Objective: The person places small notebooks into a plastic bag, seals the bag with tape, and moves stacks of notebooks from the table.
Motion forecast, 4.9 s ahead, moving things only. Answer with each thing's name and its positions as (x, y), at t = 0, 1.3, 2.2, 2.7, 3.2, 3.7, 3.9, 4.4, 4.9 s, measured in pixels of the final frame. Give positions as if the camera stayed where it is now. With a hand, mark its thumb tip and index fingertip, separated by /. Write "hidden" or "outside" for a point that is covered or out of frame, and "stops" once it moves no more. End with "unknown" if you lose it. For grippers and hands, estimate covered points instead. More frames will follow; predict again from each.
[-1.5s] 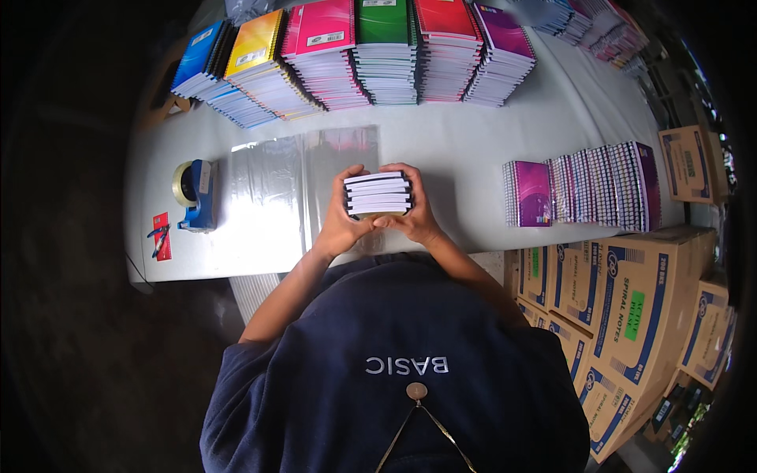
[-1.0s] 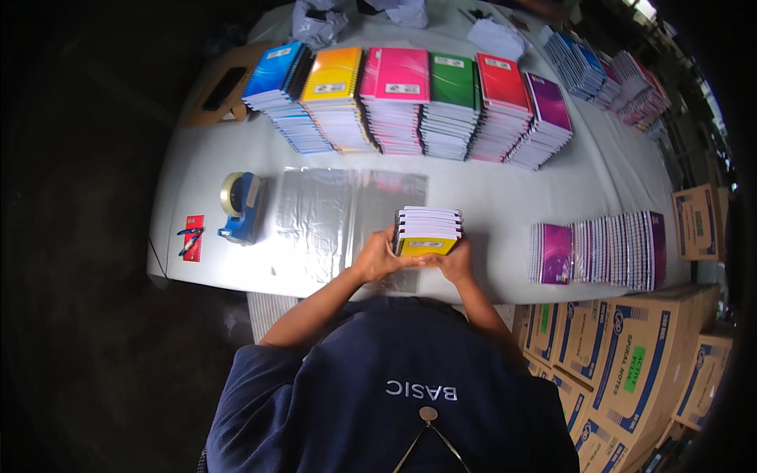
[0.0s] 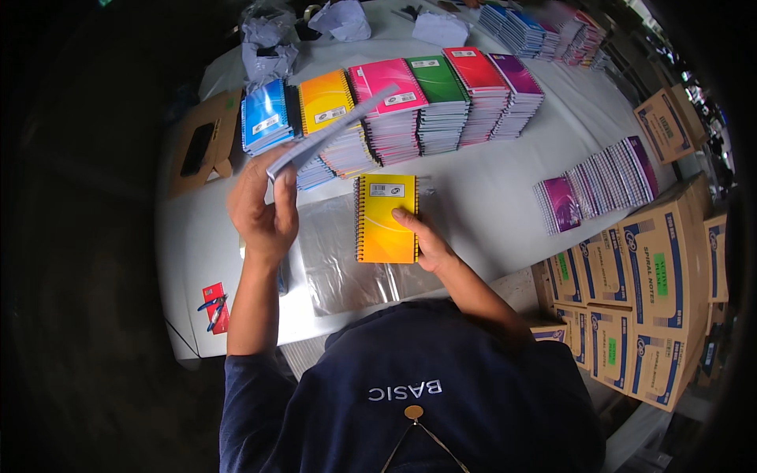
small stack of spiral notebooks: (387, 219) (365, 244) (369, 238) stops
blue spiral notebook: (328, 132) (363, 275) (369, 236) stops
left hand: (288, 163)/(290, 147) (359, 284)/(341, 243) (368, 243)/(357, 248) (353, 236)/(337, 221) (316, 247)/(293, 241) (315, 249)/(291, 242) (314, 251)/(292, 244) (318, 253)/(303, 242) (336, 254)/(319, 244)
right hand: (398, 214)/(385, 208) (381, 282)/(376, 228) (372, 239)/(394, 248) (383, 231)/(392, 211) (422, 228)/(434, 209) (419, 234)/(421, 215) (423, 233)/(426, 212) (418, 240)/(416, 219) (426, 234)/(421, 219)

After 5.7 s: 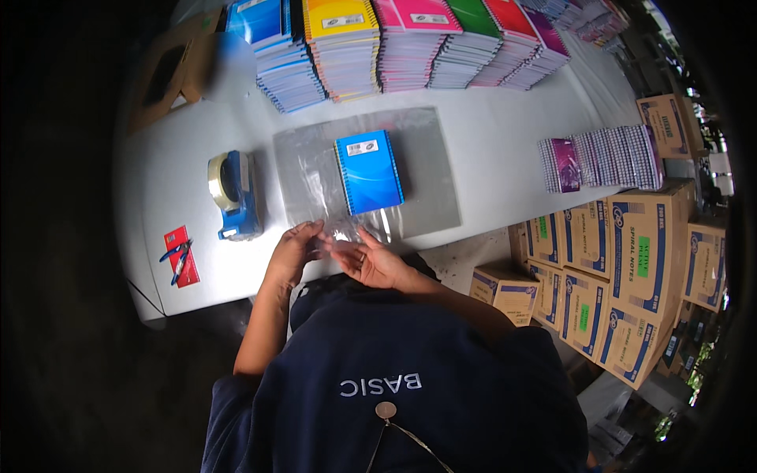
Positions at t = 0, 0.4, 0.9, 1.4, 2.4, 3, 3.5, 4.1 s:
left hand: (316, 223)/(319, 234) (299, 215)/(304, 229) (299, 184)/(301, 199) (340, 208)/(337, 213) (352, 112)/(323, 85) (354, 186)/(342, 150) (390, 243)/(388, 231) (213, 251)/(228, 245)
right hand: (360, 228)/(334, 247) (412, 217)/(399, 222) (437, 145)/(435, 153) (418, 177)/(426, 177) (362, 195)/(370, 193) (360, 194)/(363, 191) (370, 194)/(376, 197) (376, 190)/(354, 152)

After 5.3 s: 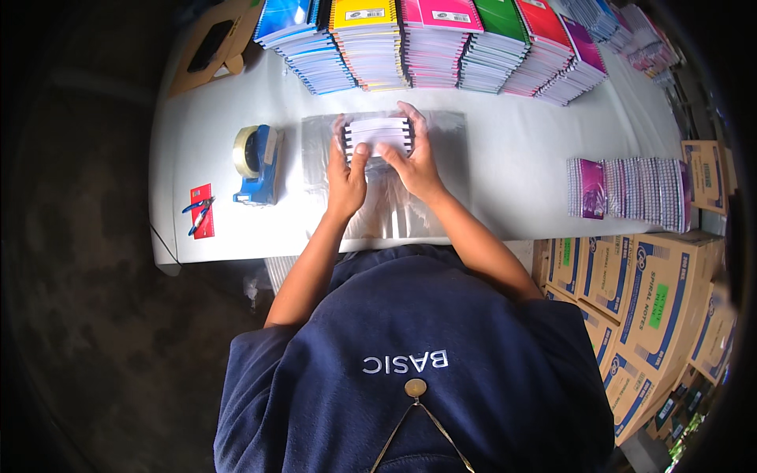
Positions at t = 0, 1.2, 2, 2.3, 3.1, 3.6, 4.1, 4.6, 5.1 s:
small stack of spiral notebooks: (378, 137) (369, 137) (367, 138) (363, 138) (346, 138) (370, 150) (370, 140) (363, 139) (364, 138)
blue spiral notebook: hidden hidden (368, 159) (364, 158) (351, 154) (363, 159) (376, 164) hidden hidden
clear plastic bag: (378, 141) (368, 140) (368, 141) (365, 140) (348, 139) (370, 150) (370, 143) (363, 139) (364, 138)
left hand: (359, 147)/(340, 120) (356, 166)/(361, 153) (219, 205)/(223, 208) (354, 133)/(370, 154) (376, 188)/(373, 183) (344, 152)/(343, 133) (330, 165)/(314, 147) (374, 167)/(332, 126) (359, 155)/(320, 130)
right hand: (381, 144)/(401, 105) (381, 157)/(385, 122) (383, 153)/(388, 121) (382, 156)/(384, 124) (369, 154)/(373, 88) (373, 164)/(362, 121) (421, 112)/(414, 77) (363, 170)/(378, 111) (362, 139)/(373, 109)

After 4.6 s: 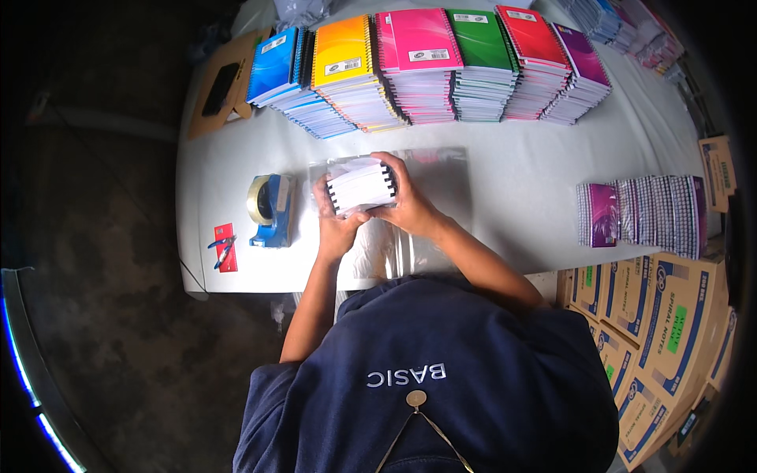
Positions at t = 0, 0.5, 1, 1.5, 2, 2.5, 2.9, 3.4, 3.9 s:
small stack of spiral notebooks: (361, 188) (362, 186) (363, 179) (360, 182) (361, 182) (360, 184) (364, 183) (365, 183) (362, 172)
blue spiral notebook: hidden hidden hidden hidden hidden (361, 208) (358, 207) (359, 207) (359, 192)
left hand: (369, 217)/(334, 173) (358, 203)/(322, 178) (369, 202)/(364, 183) (377, 220)/(318, 176) (359, 182)/(361, 172) (338, 210)/(342, 197) (262, 227)/(267, 228) (230, 217)/(247, 216) (338, 225)/(381, 236)
right hand: (364, 216)/(374, 158) (361, 187)/(370, 155) (366, 172)/(372, 145) (371, 215)/(360, 183) (372, 205)/(361, 186) (376, 194)/(372, 166) (376, 193)/(374, 176) (375, 193)/(373, 173) (369, 182)/(355, 150)

